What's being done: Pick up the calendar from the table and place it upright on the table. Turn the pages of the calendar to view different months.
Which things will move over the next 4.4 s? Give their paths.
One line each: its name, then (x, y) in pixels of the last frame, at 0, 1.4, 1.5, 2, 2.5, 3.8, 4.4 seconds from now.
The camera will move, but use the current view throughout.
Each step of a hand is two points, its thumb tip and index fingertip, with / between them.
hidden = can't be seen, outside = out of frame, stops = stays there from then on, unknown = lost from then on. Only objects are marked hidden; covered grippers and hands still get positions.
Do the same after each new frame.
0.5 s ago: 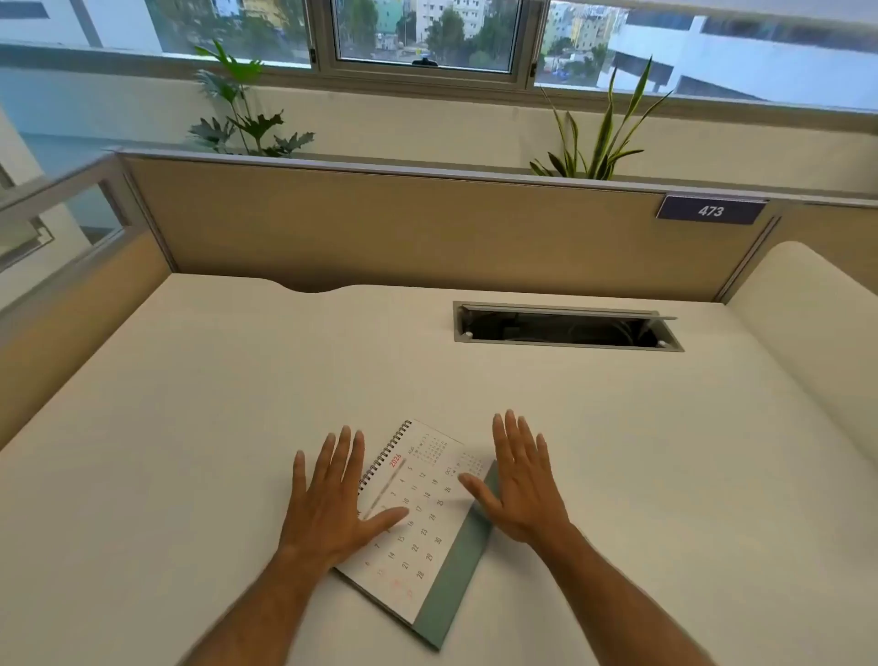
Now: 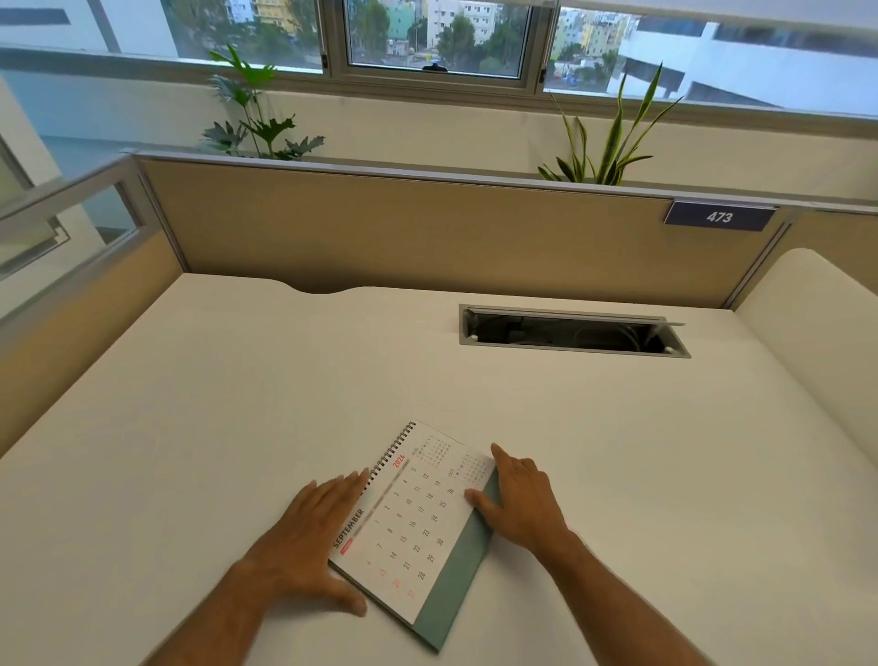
spiral-bound desk calendar with green base: (418, 529) (446, 498) (441, 493) (423, 445) (395, 390) (370, 324) (366, 320)
left hand: (369, 606)/(357, 465) (367, 475)/(359, 499) (372, 480)/(354, 494) (359, 421)/(351, 434) (338, 360)/(340, 372) (315, 300)/(326, 304) (297, 298)/(326, 299)
right hand: (468, 489)/(495, 445) (489, 475)/(511, 460) (491, 466)/(504, 460) (479, 442)/(478, 415) (442, 353)/(439, 351) (415, 347)/(427, 322) (427, 357)/(418, 291)

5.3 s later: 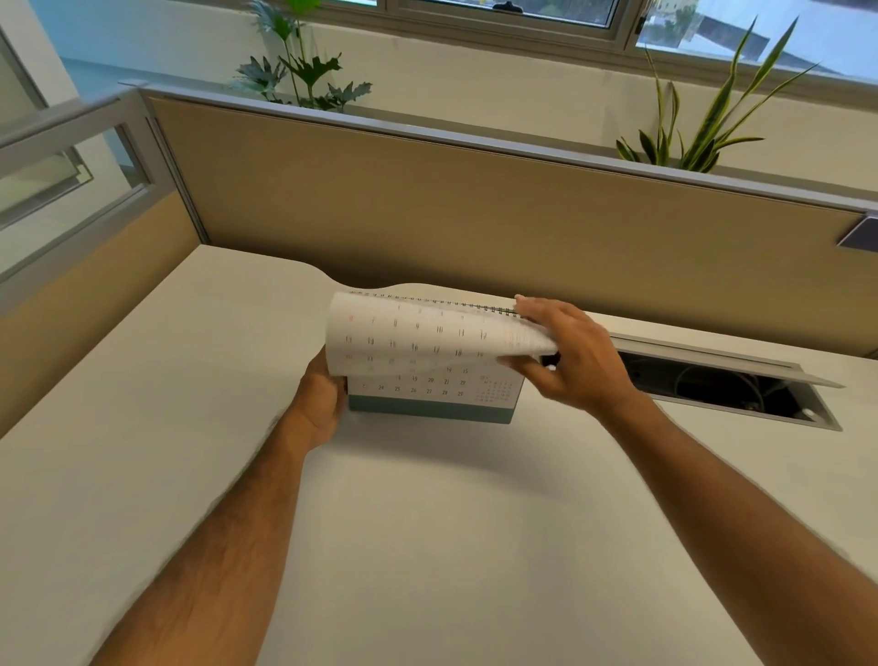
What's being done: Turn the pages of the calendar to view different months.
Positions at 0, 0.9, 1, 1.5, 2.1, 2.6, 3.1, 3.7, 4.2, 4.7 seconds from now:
left hand: (354, 344)/(378, 334) (360, 343)/(375, 336) (359, 343)/(375, 335) (337, 336)/(372, 336) (353, 342)/(373, 335) (353, 343)/(371, 334) (336, 343)/(373, 346) (363, 347)/(375, 337) stops
right hand: (500, 358)/(517, 311) (496, 401)/(493, 323) (501, 401)/(488, 325) (490, 369)/(492, 318) (542, 256)/(548, 254) (503, 393)/(487, 322) (488, 371)/(488, 314) (525, 252)/(519, 268) (514, 312)/(528, 294) (504, 326)/(529, 304)

